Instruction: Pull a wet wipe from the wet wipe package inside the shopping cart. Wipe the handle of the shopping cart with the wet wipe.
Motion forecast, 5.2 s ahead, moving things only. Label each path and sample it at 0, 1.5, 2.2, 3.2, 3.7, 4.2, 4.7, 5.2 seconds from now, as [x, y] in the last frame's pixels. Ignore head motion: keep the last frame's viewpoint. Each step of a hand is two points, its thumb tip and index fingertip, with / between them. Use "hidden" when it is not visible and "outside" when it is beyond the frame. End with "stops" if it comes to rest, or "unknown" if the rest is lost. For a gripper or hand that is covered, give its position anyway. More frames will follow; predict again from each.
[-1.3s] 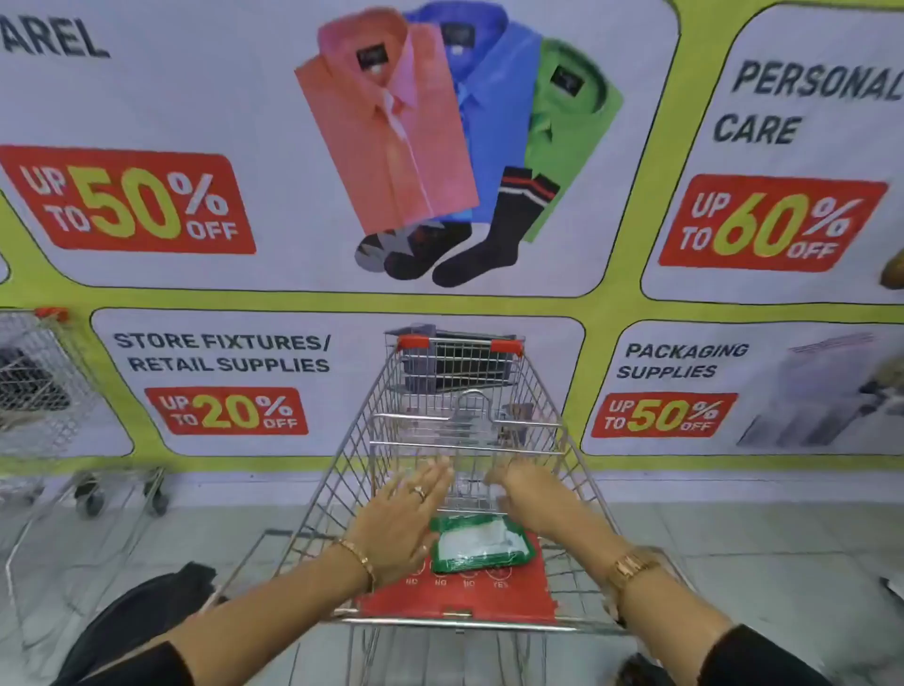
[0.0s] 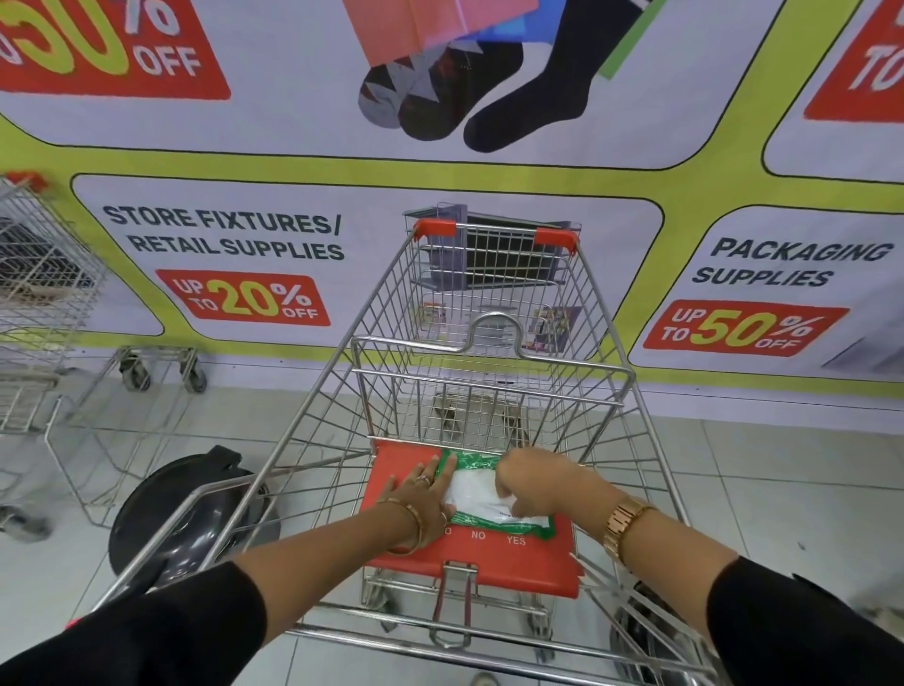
white wet wipe: [483, 496] [495, 490] [507, 422] [305, 685] outside outside outside outside
left hand: [450, 500]/[455, 451] [449, 505]/[454, 456] [398, 424]/[431, 440] [197, 543]/[166, 631] outside outside outside [83, 619]/[24, 548]
right hand: [521, 498]/[532, 500] [513, 470]/[511, 475] [535, 415]/[512, 410] [523, 683]/outside outside outside outside outside

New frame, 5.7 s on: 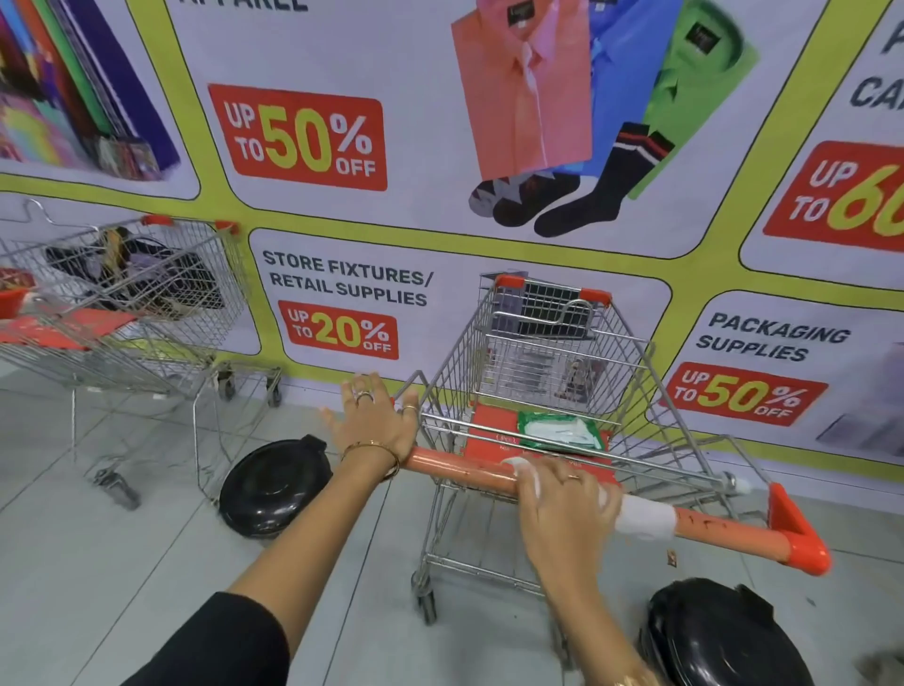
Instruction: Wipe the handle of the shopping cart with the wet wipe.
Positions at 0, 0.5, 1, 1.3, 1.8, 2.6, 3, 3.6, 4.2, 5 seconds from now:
white wet wipe: [593, 502] [557, 497] [548, 482] [508, 486] [526, 479] [629, 511] [544, 480] [619, 502] [701, 529] [699, 528]
left hand: [410, 389]/[370, 367] [412, 394]/[374, 370] [412, 393]/[374, 370] [410, 393]/[373, 369] [411, 394]/[375, 370] [414, 396]/[379, 368] [444, 391]/[414, 354] [491, 402]/[457, 370] [495, 413]/[467, 381] [507, 418]/[479, 387]
right hand: [525, 462]/[517, 462] [486, 485]/[494, 450] [480, 463]/[495, 475] [492, 474]/[486, 470] [507, 490]/[492, 465] [577, 492]/[545, 470] [474, 456]/[508, 441] [569, 478]/[564, 470] [651, 505]/[651, 480] [647, 505]/[641, 479]

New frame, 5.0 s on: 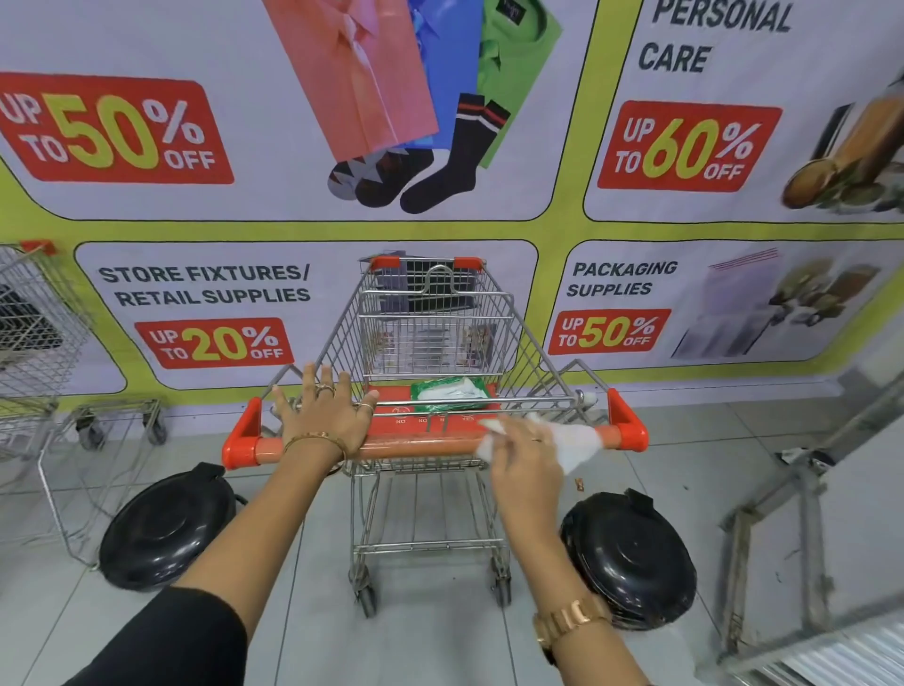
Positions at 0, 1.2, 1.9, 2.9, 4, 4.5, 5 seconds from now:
white wet wipe: [544, 443] [553, 443] [563, 440] [523, 444] [558, 441] [575, 444] [540, 435]
left hand: [371, 388]/[343, 365] [370, 395]/[339, 372] [369, 395]/[338, 372] [368, 394]/[352, 370] [373, 402]/[354, 377] stops
right hand: [501, 436]/[496, 414] [521, 437]/[522, 415] [556, 432]/[568, 425] [528, 437]/[529, 431] [563, 434]/[556, 423] [582, 441]/[573, 428] [552, 440]/[546, 438]

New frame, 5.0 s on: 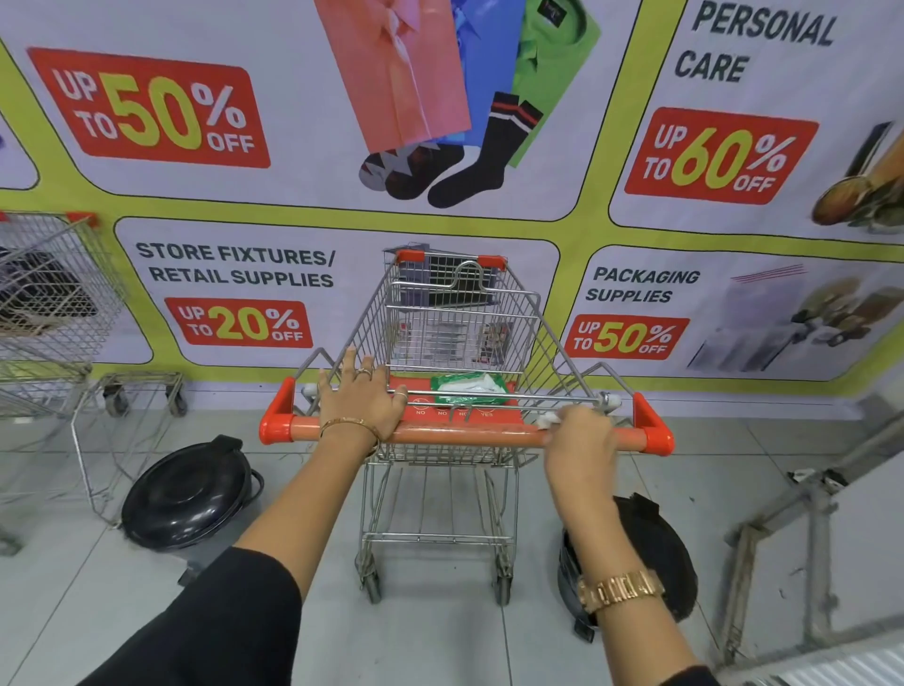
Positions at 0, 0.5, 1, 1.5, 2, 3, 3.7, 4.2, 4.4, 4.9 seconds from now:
white wet wipe: [557, 421] [537, 420] [487, 434] [558, 428] [502, 437] [503, 447] [448, 439] [466, 433] [482, 434] [491, 429]
left hand: [400, 381]/[381, 359] [398, 384]/[379, 360] [395, 387]/[376, 362] [398, 390]/[379, 367] [399, 392]/[382, 371] [406, 396]/[395, 374] [398, 400]/[386, 374] stops
right hand: [568, 427]/[562, 425] [542, 418]/[536, 417] [500, 427]/[487, 421] [567, 415]/[567, 406] [502, 424]/[500, 424] [512, 425]/[509, 424] [459, 421]/[457, 421] [475, 429]/[477, 429] [491, 435]/[488, 434] [504, 425]/[505, 427]

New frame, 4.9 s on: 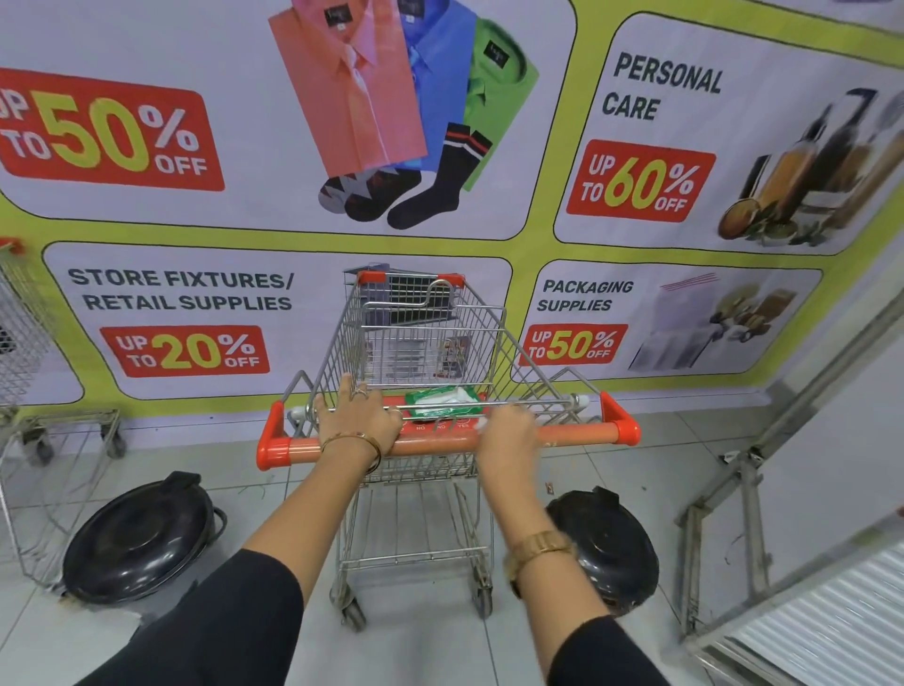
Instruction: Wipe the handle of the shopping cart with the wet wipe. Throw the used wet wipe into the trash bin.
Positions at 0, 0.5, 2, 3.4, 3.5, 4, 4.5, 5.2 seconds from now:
white wet wipe: [484, 426] [594, 424] [401, 429] [419, 434] [411, 434] [474, 441] [630, 430] [817, 412]
left hand: [389, 406]/[375, 387] [386, 405]/[373, 385] [336, 394]/[325, 367] [350, 405]/[339, 373] [348, 405]/[337, 374] [356, 403]/[343, 369] [553, 381]/[548, 356] [771, 373]/[763, 381]
right hand: [497, 421]/[496, 423] [578, 440]/[576, 420] [385, 530]/[372, 451] [415, 519]/[394, 452] [429, 511]/[401, 447] [474, 478]/[461, 431] [646, 436]/[640, 421] [868, 422]/[874, 422]

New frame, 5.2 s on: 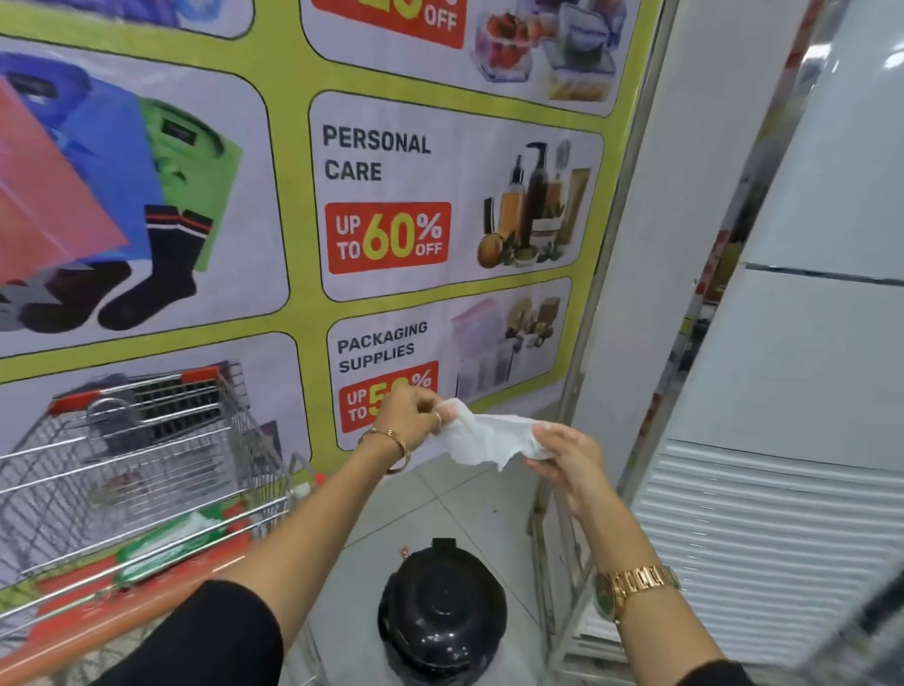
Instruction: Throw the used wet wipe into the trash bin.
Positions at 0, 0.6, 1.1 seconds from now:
white wet wipe: [490, 437] [510, 455] [474, 460]
left hand: [444, 412]/[444, 421] [476, 430]/[477, 440] [443, 448]/[444, 450]
right hand: [529, 432]/[531, 432] [550, 447]/[548, 445] [508, 450]/[512, 443]

